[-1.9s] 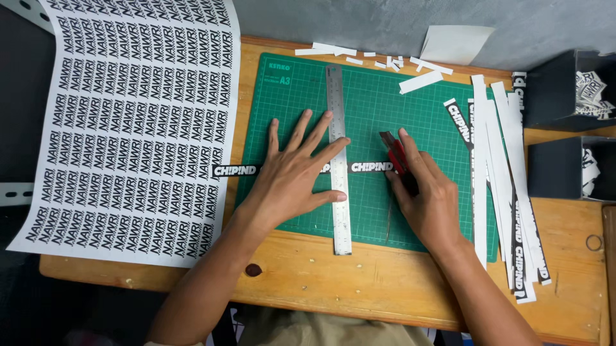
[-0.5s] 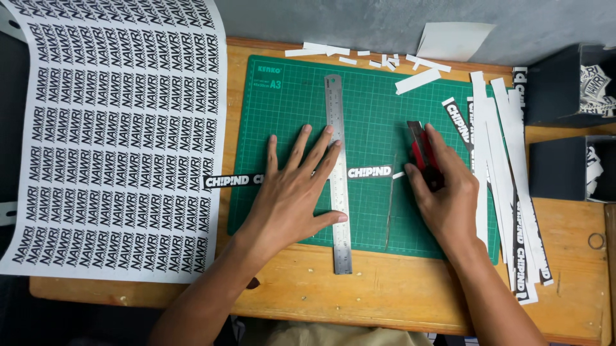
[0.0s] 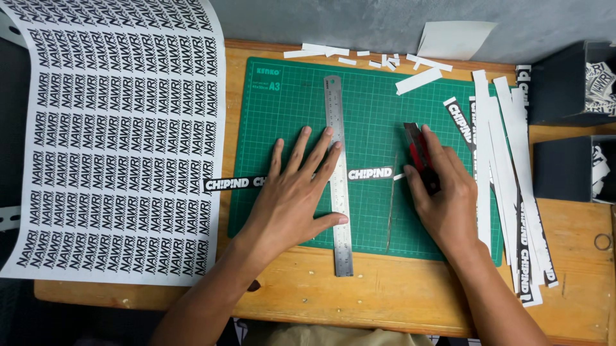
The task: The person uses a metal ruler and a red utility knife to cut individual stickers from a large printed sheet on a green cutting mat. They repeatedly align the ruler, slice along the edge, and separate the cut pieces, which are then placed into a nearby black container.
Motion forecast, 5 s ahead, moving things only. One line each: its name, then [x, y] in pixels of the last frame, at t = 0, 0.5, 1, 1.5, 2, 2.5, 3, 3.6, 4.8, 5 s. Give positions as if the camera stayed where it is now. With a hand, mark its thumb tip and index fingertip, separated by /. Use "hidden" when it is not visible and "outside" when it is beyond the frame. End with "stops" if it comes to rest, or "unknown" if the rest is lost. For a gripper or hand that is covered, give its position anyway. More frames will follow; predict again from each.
red utility knife: [419, 156] [418, 156] [420, 155] [418, 155] [417, 155] [418, 156] [418, 155] [417, 157] [366, 193] [361, 194]
left hand: [345, 223]/[339, 146] [347, 220]/[339, 144] [347, 222]/[337, 158] [348, 221]/[337, 160] [348, 220]/[337, 157] [347, 221]/[344, 159] [345, 221]/[341, 157] [350, 229]/[340, 154] [346, 227]/[339, 183] [343, 228]/[339, 184]
right hand: [408, 169]/[425, 129] [408, 169]/[426, 128] [410, 169]/[426, 129] [410, 169]/[426, 130] [410, 169]/[425, 130] [410, 169]/[424, 131] [409, 169]/[424, 131] [408, 169]/[422, 131] [370, 224]/[371, 177] [367, 225]/[365, 178]

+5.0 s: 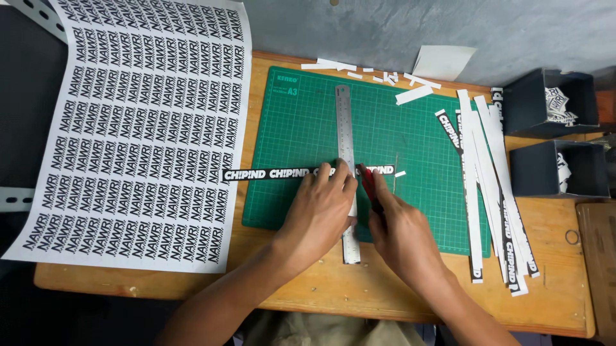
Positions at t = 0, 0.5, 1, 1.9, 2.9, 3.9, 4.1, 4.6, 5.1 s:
red utility knife: [370, 188] [363, 189] [369, 203] [423, 160] [417, 152] [392, 162] [408, 154] [427, 146] [423, 148]
black CHIPIND sticker strip: [308, 173] [308, 173] [288, 174] [317, 169] [330, 169] stops
single CHIPIND sticker: hidden hidden [376, 185] [405, 180] [430, 133] stops
left hand: [351, 221]/[350, 179] [346, 214]/[349, 179] [345, 220]/[350, 173] [341, 169]/[327, 108] [336, 163]/[329, 118] [358, 201]/[353, 144] [358, 201]/[354, 143] [338, 173]/[352, 146] [346, 180]/[351, 147]
right hand: [375, 217]/[373, 173] [366, 216]/[368, 172] [373, 233]/[370, 186] [424, 186]/[429, 145] [405, 172]/[420, 137] [388, 182]/[398, 147] [399, 173]/[415, 137] [415, 165]/[432, 129] [412, 166]/[428, 130]

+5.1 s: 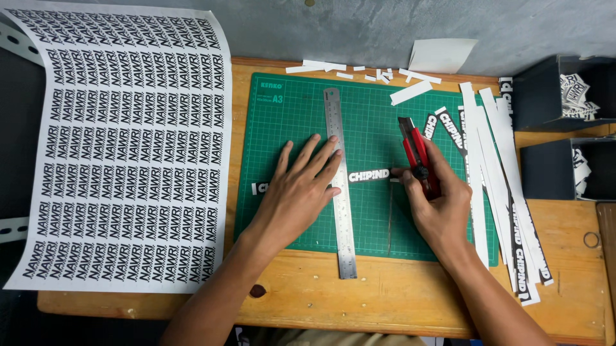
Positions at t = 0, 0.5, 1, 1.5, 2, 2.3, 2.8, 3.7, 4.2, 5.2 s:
red utility knife: [417, 155] [416, 155] [413, 156] [416, 155] [394, 183] [362, 196] [357, 195] [385, 195] [364, 195] [389, 179]
black CHIPIND sticker strip: [321, 182] [321, 181] [321, 182] [320, 182] [320, 182] [318, 181] [319, 181] [291, 183] [291, 183] [306, 185]
left hand: [337, 191]/[340, 155] [339, 192]/[340, 156] [339, 192]/[340, 155] [339, 192]/[340, 154] [345, 214]/[338, 178] [344, 220]/[338, 178] [339, 220]/[338, 178] [338, 220]/[336, 180] [337, 222]/[337, 177] [318, 180]/[294, 124]
right hand: [407, 175]/[422, 135] [408, 175]/[422, 136] [405, 178]/[419, 139] [406, 175]/[422, 137] [392, 208]/[397, 164] [363, 222]/[361, 178] [364, 229]/[357, 184] [385, 225]/[377, 178] [372, 223]/[362, 180] [389, 203]/[391, 161]

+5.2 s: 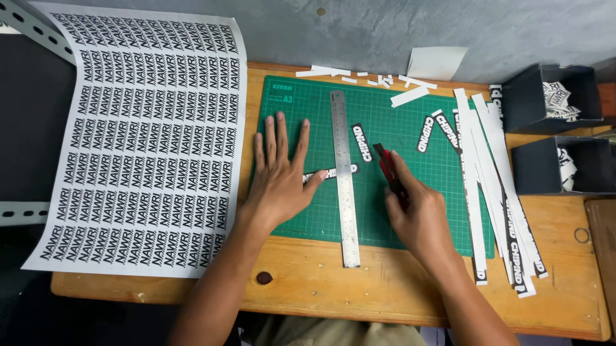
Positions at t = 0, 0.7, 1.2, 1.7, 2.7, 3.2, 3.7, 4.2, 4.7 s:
red utility knife: [391, 173] [378, 180] [374, 178] [378, 178] [375, 178] [385, 175] [420, 163] [402, 170] [403, 174]
black CHIPIND sticker strip: [314, 177] [350, 177] [349, 177] [351, 176] stops
left hand: [325, 173]/[304, 120] [337, 170]/[330, 121] [330, 169]/[328, 123] [358, 197]/[345, 136] [324, 170]/[340, 133] [349, 186]/[351, 143] [355, 206]/[349, 148] stops
right hand: [391, 195]/[393, 156] [377, 201]/[380, 163] [375, 196]/[375, 157] [377, 198]/[379, 157] [375, 196]/[373, 158] [381, 194]/[385, 155] [413, 184]/[426, 148] [398, 191]/[408, 153] [399, 193]/[410, 156]

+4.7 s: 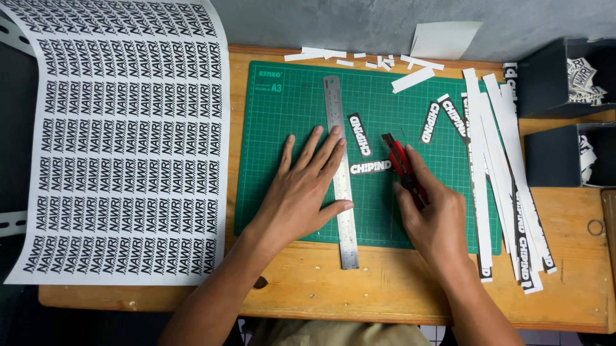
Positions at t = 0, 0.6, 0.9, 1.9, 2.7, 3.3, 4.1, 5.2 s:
red utility knife: [404, 169] [401, 170] [404, 169] [364, 190] [379, 197] [376, 190] [374, 181] [378, 175]
black CHIPIND sticker strip: [350, 169] [350, 169] [349, 169] [348, 168] [322, 172] [324, 170] [323, 170] [349, 172]
single CHIPIND sticker: hidden hidden hidden hidden [376, 161] [379, 161] [368, 101] [368, 101]
left hand: [352, 206]/[344, 143] [352, 208]/[343, 143] [352, 206]/[344, 144] [343, 209]/[342, 174] [298, 174]/[328, 150] [322, 170]/[325, 138] [323, 172]/[324, 138] [345, 179]/[336, 126]
right hand: [400, 190]/[411, 150] [399, 193]/[407, 153] [401, 191]/[410, 152] [372, 217]/[364, 168] [388, 224]/[380, 177] [383, 216]/[378, 173] [383, 208]/[378, 167] [379, 195]/[386, 153]

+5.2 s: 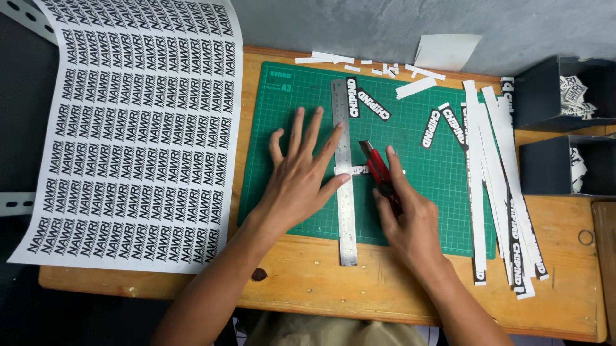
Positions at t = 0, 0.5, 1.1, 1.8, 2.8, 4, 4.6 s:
red utility knife: [380, 174] [384, 173] [385, 174] [387, 176] [387, 181] [387, 181] [410, 170]
black CHIPIND sticker strip: [352, 170] [369, 162] stops
left hand: [349, 176]/[342, 125] [349, 189]/[348, 142] [344, 190]/[356, 160] [342, 189]/[356, 164] [343, 190]/[355, 161] [343, 190]/[354, 158] [342, 190]/[346, 167]
right hand: [380, 194]/[389, 152] [384, 195]/[393, 151] [385, 196]/[393, 154] [387, 200]/[398, 155] [386, 204]/[398, 158] [388, 203]/[399, 157] [405, 195]/[423, 150]

